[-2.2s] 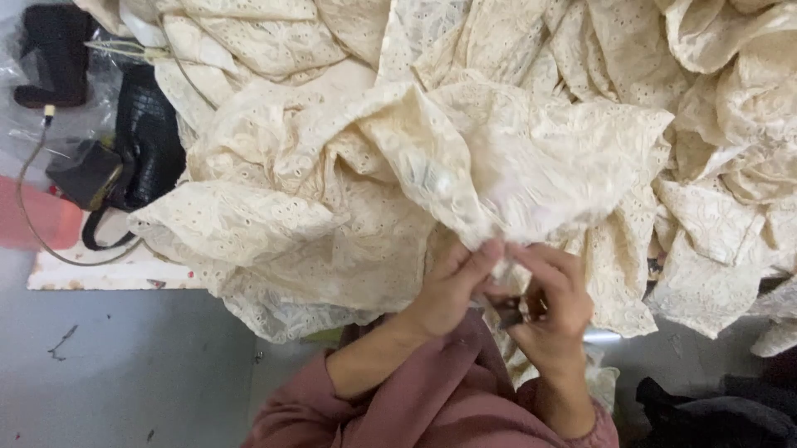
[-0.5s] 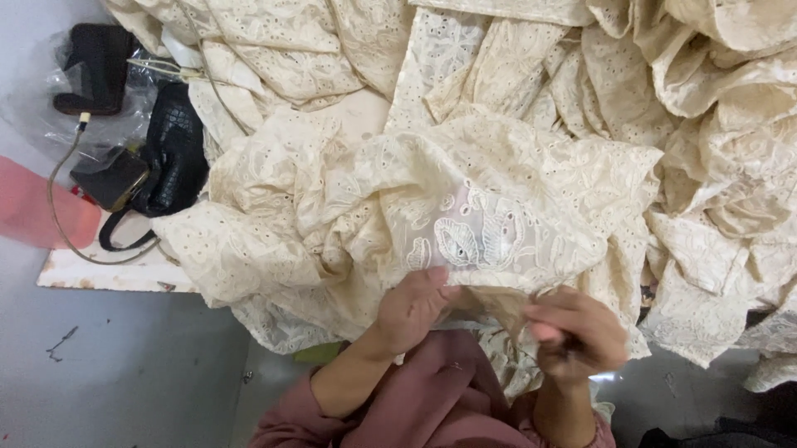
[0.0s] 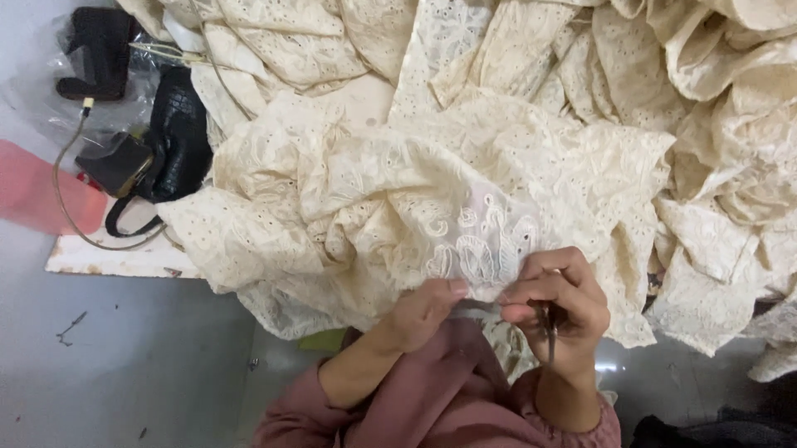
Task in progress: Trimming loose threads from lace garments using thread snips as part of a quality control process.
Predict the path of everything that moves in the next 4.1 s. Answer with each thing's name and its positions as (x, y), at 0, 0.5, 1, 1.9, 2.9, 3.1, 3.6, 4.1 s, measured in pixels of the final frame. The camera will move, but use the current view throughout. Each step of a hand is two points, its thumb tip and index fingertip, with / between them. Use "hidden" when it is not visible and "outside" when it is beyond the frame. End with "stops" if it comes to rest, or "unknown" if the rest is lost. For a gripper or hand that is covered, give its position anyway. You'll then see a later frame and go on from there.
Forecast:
cream lace garment: (417, 218) (412, 222) (409, 220) (404, 220) (405, 213) (401, 215) (408, 217) (409, 218)
dark metal thread snips: (549, 326) (541, 280) (500, 268) (557, 329) (577, 305) (627, 348) (552, 297) (512, 273)
left hand: (457, 290)/(450, 317) (477, 281)/(511, 294) (476, 287)/(497, 277) (446, 257)/(501, 277) (448, 295)/(460, 269) (468, 279)/(487, 271) (469, 312)/(483, 280) (473, 294)/(481, 274)
right hand: (506, 313)/(507, 295) (534, 312)/(559, 250) (494, 281)/(509, 256) (523, 308)/(519, 311) (531, 318)/(570, 279) (582, 309)/(579, 312) (524, 280)/(520, 287) (503, 278)/(523, 264)

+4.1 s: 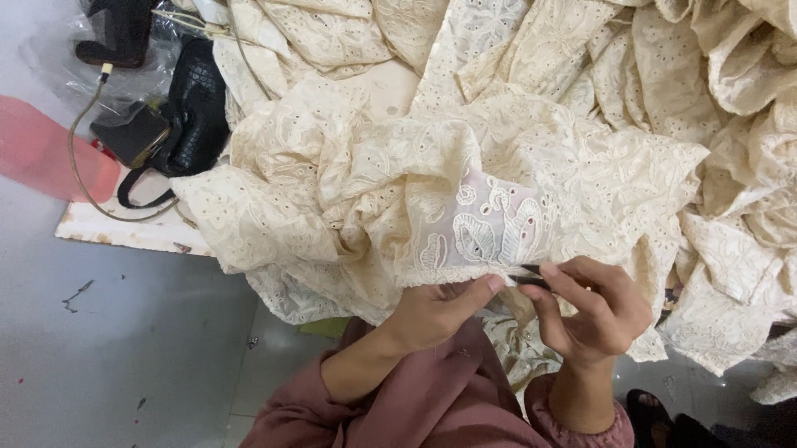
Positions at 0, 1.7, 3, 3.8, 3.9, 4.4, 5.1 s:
dark metal thread snips: (536, 276) hidden (495, 279) (490, 304) (481, 306) (474, 309) (488, 325)
left hand: (491, 294)/(499, 275) (425, 253)/(435, 224) (426, 259)/(415, 228) (413, 271)/(433, 244) (416, 269)/(437, 242) (425, 256)/(454, 251) (439, 258)/(444, 298)
right hand: (526, 281)/(549, 268) (655, 422)/(676, 396) (463, 229)/(463, 236) (478, 249)/(468, 251) (475, 245)/(462, 258) (460, 252)/(448, 263) (474, 276)/(470, 270)

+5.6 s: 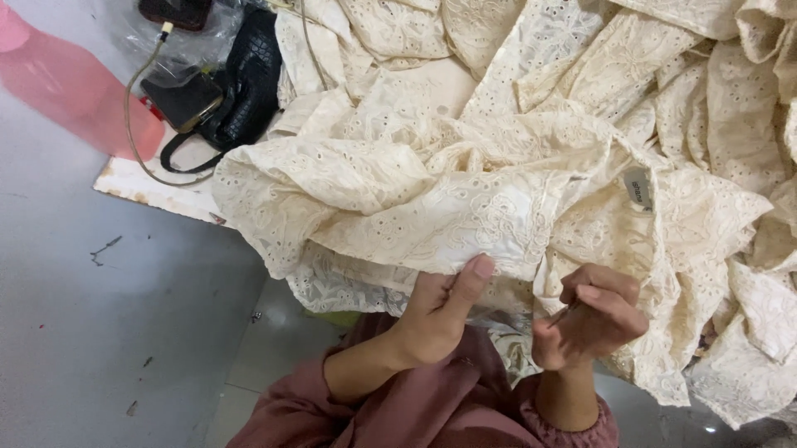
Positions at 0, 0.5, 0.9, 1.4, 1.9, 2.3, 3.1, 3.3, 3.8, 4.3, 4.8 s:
cream lace garment: (486, 224) (481, 221) (480, 220) (484, 217) (488, 232) (485, 234) (493, 193) (497, 211) (498, 218) (497, 209) (501, 196)
dark metal thread snips: (560, 315) (532, 282) (524, 279) (540, 298) (583, 277) (589, 269) (615, 287) (581, 284) (593, 301) (632, 278) (663, 266)
left hand: (486, 264)/(466, 306) (477, 263)/(504, 281) (487, 245)/(508, 269) (477, 253)/(493, 260) (490, 282)/(496, 264) (461, 274)/(470, 232) (374, 142)/(326, 122) (384, 183)/(338, 168) (467, 243)/(481, 243) (434, 155)/(414, 185) (555, 254)/(547, 263)
right hand: (540, 306)/(589, 295) (520, 274)/(549, 278) (514, 273)/(543, 277) (529, 286)/(549, 285) (572, 229)/(557, 228) (582, 237)/(564, 233) (631, 249)/(630, 249) (595, 246)/(591, 252) (597, 260)/(593, 257) (601, 286)/(593, 264) (616, 266)/(615, 255)

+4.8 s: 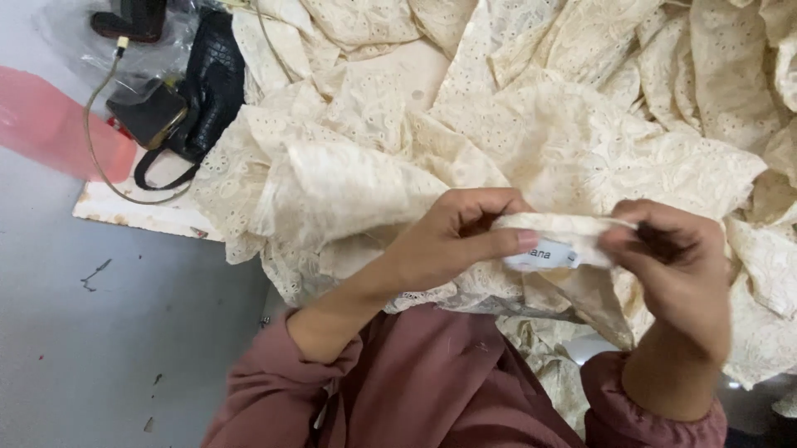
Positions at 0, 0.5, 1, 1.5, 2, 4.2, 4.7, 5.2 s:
cream lace garment: (473, 180) (477, 175) (492, 180) (484, 174) (494, 181) (504, 210) (507, 200) (493, 208)
dark metal thread snips: (650, 236) (583, 318) (591, 264) (568, 272) (580, 275) hidden hidden (748, 205)
left hand: (530, 238)/(524, 247) (524, 219)/(508, 238) (518, 222)/(516, 241) (516, 221)/(515, 237) (536, 269)/(537, 258) (333, 232)/(334, 219) (271, 134)/(232, 151) (402, 216)/(393, 251)
right hand: (602, 240)/(600, 230) (556, 283)/(561, 273) (580, 267)/(617, 260) (572, 278)/(590, 269) (549, 270)/(569, 233) unknown

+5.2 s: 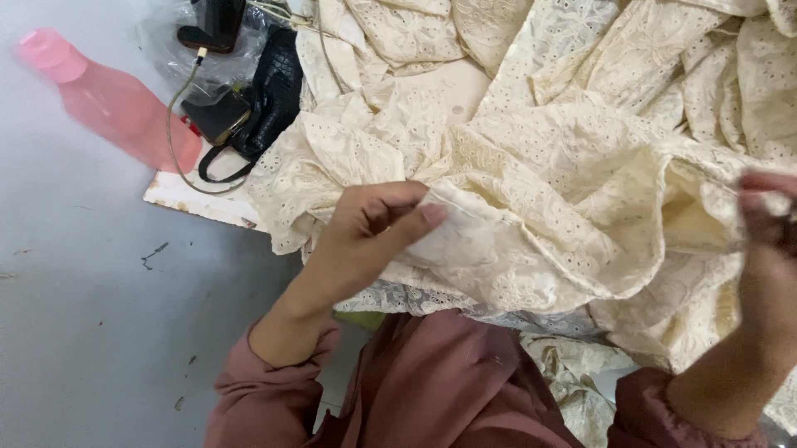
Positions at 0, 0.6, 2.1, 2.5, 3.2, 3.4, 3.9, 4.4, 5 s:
cream lace garment: (523, 218) (506, 200) (500, 204) (522, 212) (523, 201) (525, 198) (538, 202) (522, 204) (523, 194)
dark metal thread snips: (788, 233) (556, 297) (560, 291) (669, 272) (644, 257) (659, 268) (728, 281) (692, 329) (777, 341)
left hand: (439, 215)/(428, 247) (508, 274)/(517, 251) (410, 201)/(419, 200) (358, 108)/(351, 128) (465, 178)/(473, 216) (475, 190)/(472, 219) (457, 220)/(419, 223) (488, 243)/(485, 233) (566, 302)/(553, 287)
right hand: (722, 195)/(718, 193) (502, 267)/(520, 236) (526, 299)/(523, 291) (641, 275)/(635, 256) (601, 264)/(592, 253) (606, 276)/(599, 260) (721, 220)/(724, 229) (637, 320)/(650, 308) (690, 308)/(682, 339)

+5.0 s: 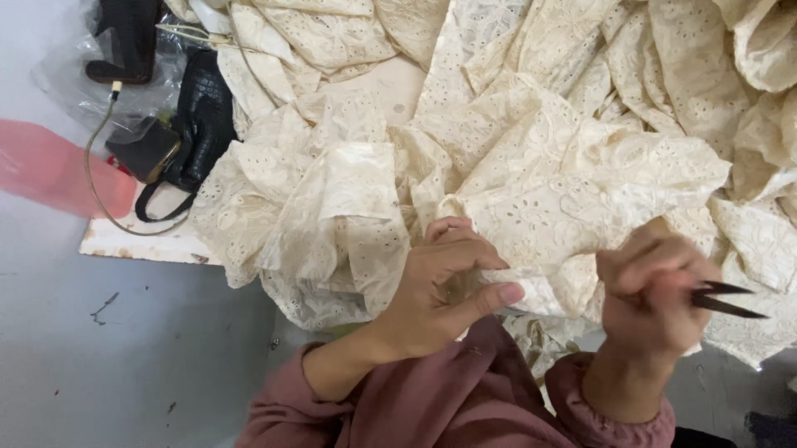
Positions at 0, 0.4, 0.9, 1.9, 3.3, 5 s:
cream lace garment: (461, 193) (465, 197) (467, 197) (467, 199) (510, 125) (429, 215)
dark metal thread snips: (716, 297) (565, 275) (599, 282) (588, 282) hidden (703, 325)
left hand: (517, 295)/(504, 281) (518, 293)/(513, 286) (525, 303)/(519, 284) (495, 268)/(501, 299) outside (371, 239)/(349, 245)
right hand: (636, 277)/(634, 308) (567, 292)/(573, 268) (593, 308)/(578, 258) (585, 307)/(592, 265) outside (685, 272)/(687, 276)

